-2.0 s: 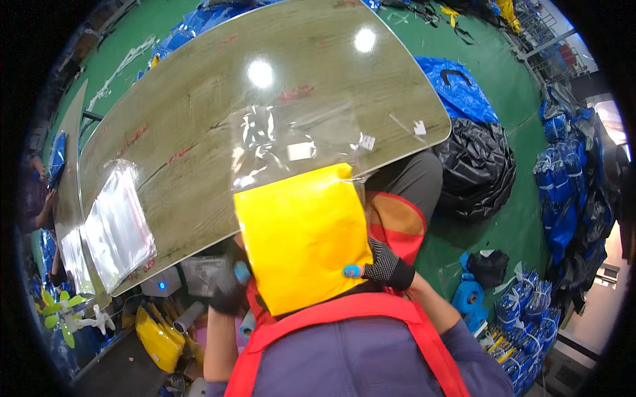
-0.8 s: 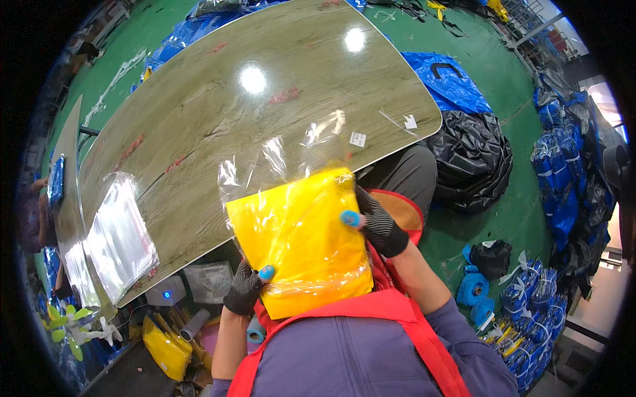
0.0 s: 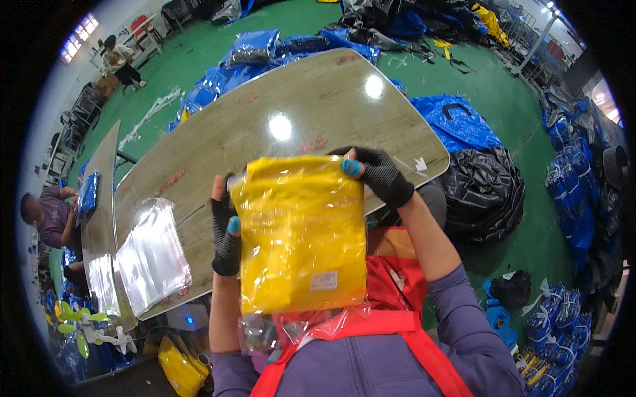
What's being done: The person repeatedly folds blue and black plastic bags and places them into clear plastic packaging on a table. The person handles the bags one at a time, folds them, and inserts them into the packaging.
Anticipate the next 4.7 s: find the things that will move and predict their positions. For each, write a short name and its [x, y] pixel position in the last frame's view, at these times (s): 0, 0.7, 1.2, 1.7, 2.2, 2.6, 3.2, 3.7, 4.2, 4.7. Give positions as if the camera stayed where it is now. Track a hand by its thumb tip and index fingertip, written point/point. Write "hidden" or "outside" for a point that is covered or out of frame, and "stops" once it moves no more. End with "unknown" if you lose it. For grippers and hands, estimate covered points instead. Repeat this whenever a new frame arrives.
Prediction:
folded yellow and black bag: [303, 233] [314, 271] [325, 231] [312, 231] [317, 264] [320, 263] [321, 261] [309, 259] [312, 275] [239, 125]
clear plastic packaging bag: [303, 248] [313, 260] [319, 205] [301, 216] [313, 241] [315, 238] [317, 243] [307, 250] [312, 271] [236, 122]
left hand: [237, 214]/[223, 181] [249, 215]/[249, 220] [275, 149]/[273, 124] [240, 194]/[245, 204] [261, 202]/[267, 206] [234, 191]/[249, 181] [231, 190]/[242, 183] [224, 223]/[238, 216] [272, 226]/[264, 204] [216, 134]/[222, 128]
right hand: [347, 166]/[338, 168] [350, 186]/[351, 191] [284, 115]/[279, 105] [328, 183]/[312, 171] [336, 185]/[333, 186] [358, 131]/[356, 117] [349, 72]/[351, 67] [358, 193]/[341, 190] [327, 206]/[336, 196] [459, 269]/[467, 261]

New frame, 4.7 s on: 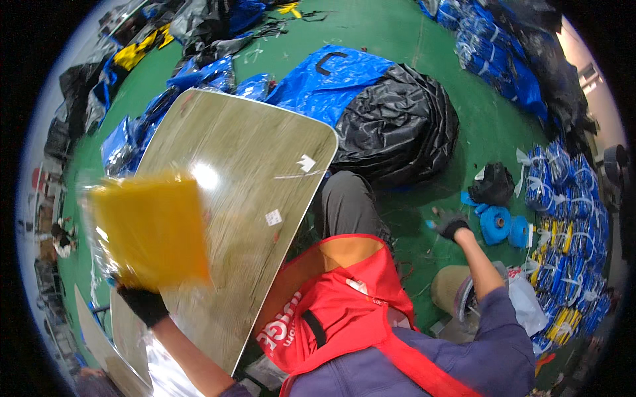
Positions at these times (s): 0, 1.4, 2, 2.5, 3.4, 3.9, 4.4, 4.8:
folded yellow and black bag: [151, 230] hidden [162, 103] stops
clear plastic packaging bag: [147, 230] hidden [162, 103] stops
blue and black bag: [363, 104] [286, 190] [223, 260] [208, 251] [213, 248] [212, 276] [221, 227] [215, 236]
left hand: [133, 271]/[135, 258] [152, 296]/[151, 286] [217, 292]/[202, 267] [247, 260]/[224, 236] [263, 239]/[227, 216] [295, 237]/[261, 202] [308, 230]/[289, 190] [309, 229]/[291, 192]
right hand: [423, 216]/[428, 202] [388, 308]/[376, 302] [290, 156]/[299, 143] [214, 130]/[217, 116] [335, 106]/[348, 100] [204, 209]/[214, 177] [223, 65]/[219, 59] [193, 131]/[198, 113]

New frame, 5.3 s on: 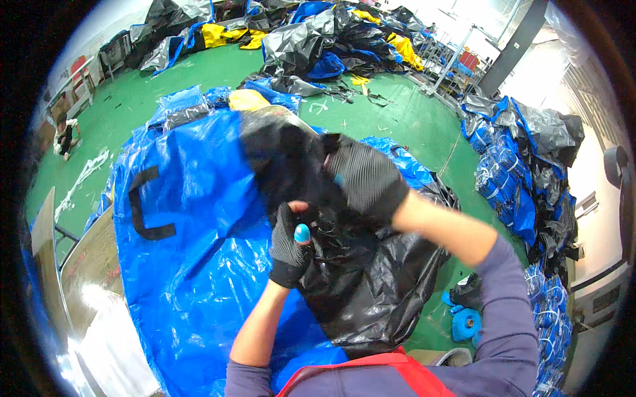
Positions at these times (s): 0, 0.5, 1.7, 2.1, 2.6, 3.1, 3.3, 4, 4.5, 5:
blue and black bag: [266, 243] [261, 280] [266, 231] [265, 253] [256, 266] [242, 276] [255, 260] [282, 294] [281, 286] [306, 278]
left hand: [317, 226]/[308, 206] [301, 259]/[299, 234] [321, 262]/[312, 234] [247, 280]/[231, 251] outside [231, 285]/[213, 250] [252, 264]/[239, 234] [97, 317]/[90, 310] [191, 292]/[178, 270] [319, 286]/[313, 248]
right hand: [330, 185]/[328, 165] [335, 246]/[327, 225] [330, 100]/[328, 88] [353, 213]/[342, 188] [351, 212]/[342, 183] [325, 243]/[308, 211] [303, 189]/[302, 168] [318, 260]/[303, 254] [302, 212]/[294, 190] [399, 319]/[385, 297]

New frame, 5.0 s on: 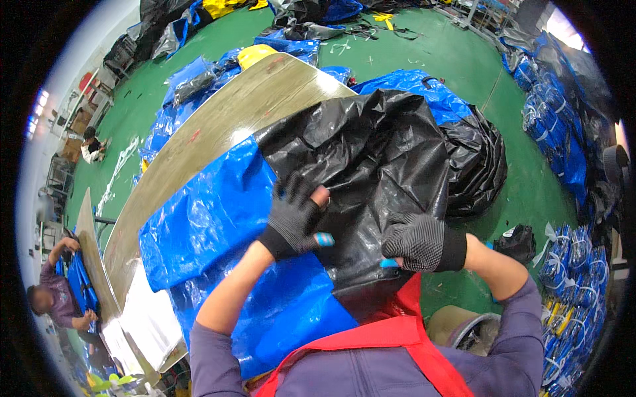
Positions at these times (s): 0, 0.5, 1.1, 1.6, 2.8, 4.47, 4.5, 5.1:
blue and black bag: [303, 223] [284, 201] [264, 220] [274, 223] [285, 215] [283, 214] [281, 213] [289, 202]
left hand: [324, 232]/[317, 190] [336, 219]/[336, 192] [173, 348]/[174, 336] [191, 320]/[181, 317] [317, 233]/[317, 207] [280, 236]/[271, 208] [272, 243]/[261, 216] [325, 207]/[304, 173]
right hand: [405, 277]/[391, 247] [361, 211]/[356, 201] [328, 165]/[333, 159] [320, 172]/[336, 154] [321, 184]/[336, 169] [300, 206]/[278, 182] [300, 209]/[277, 184] [326, 161]/[318, 141]

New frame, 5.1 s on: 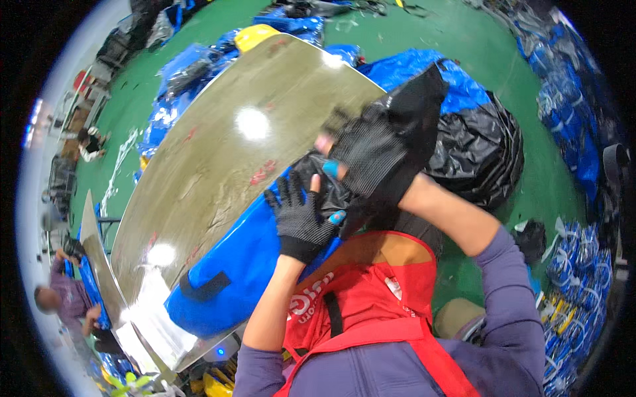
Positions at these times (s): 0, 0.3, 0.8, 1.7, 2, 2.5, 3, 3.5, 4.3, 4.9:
blue and black bag: [298, 208] [306, 195] [285, 217] [277, 249] [269, 251] [256, 252] [308, 210] [298, 210] [303, 215] [316, 235]
left hand: [337, 211]/[313, 175] [352, 204]/[329, 164] [361, 184]/[345, 152] [295, 234]/[275, 208] [210, 290]/[186, 286] [178, 331]/[181, 305] [342, 245]/[352, 202] [340, 236]/[345, 204] [324, 220]/[326, 190] [276, 204]/[296, 185]
right hand: [338, 164]/[329, 140] [369, 137]/[360, 117] [351, 151]/[359, 120] [287, 226]/[289, 182] [268, 248]/[256, 211] [265, 263]/[254, 253] [287, 233]/[261, 234] [219, 161]/[214, 141] [240, 132]/[236, 123] [365, 223]/[359, 184]

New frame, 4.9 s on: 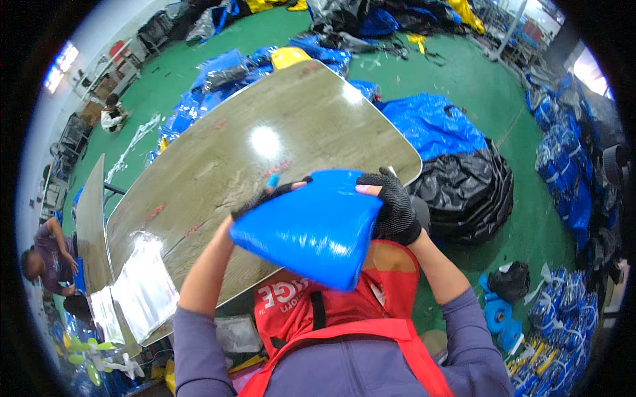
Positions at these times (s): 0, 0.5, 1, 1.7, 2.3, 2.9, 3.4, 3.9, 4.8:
blue and black bag: [313, 226] [286, 226] [301, 218] [334, 233] [297, 258] [278, 291] [277, 295] [288, 296] [320, 287]
clear plastic packaging bag: hidden [142, 295] [163, 271] [232, 238] [216, 240] [233, 226] [247, 227] [276, 256] [311, 245]
clear plastic packaging bag: hidden hidden [156, 278] [195, 231] stops
left hand: [286, 192]/[303, 186] [218, 262]/[217, 261] [185, 261]/[183, 260] [253, 245]/[247, 241] [239, 244]/[237, 240] [246, 275]/[235, 260] [229, 268]/[226, 255] [269, 303]/[261, 279] [277, 291]/[277, 268]
right hand: [357, 222]/[357, 187] [315, 220]/[310, 208] [330, 208]/[327, 198] [360, 217]/[357, 201] [321, 258]/[321, 233] [298, 220]/[301, 230] [312, 254]/[312, 243] [317, 303]/[312, 272] [360, 298]/[348, 273]

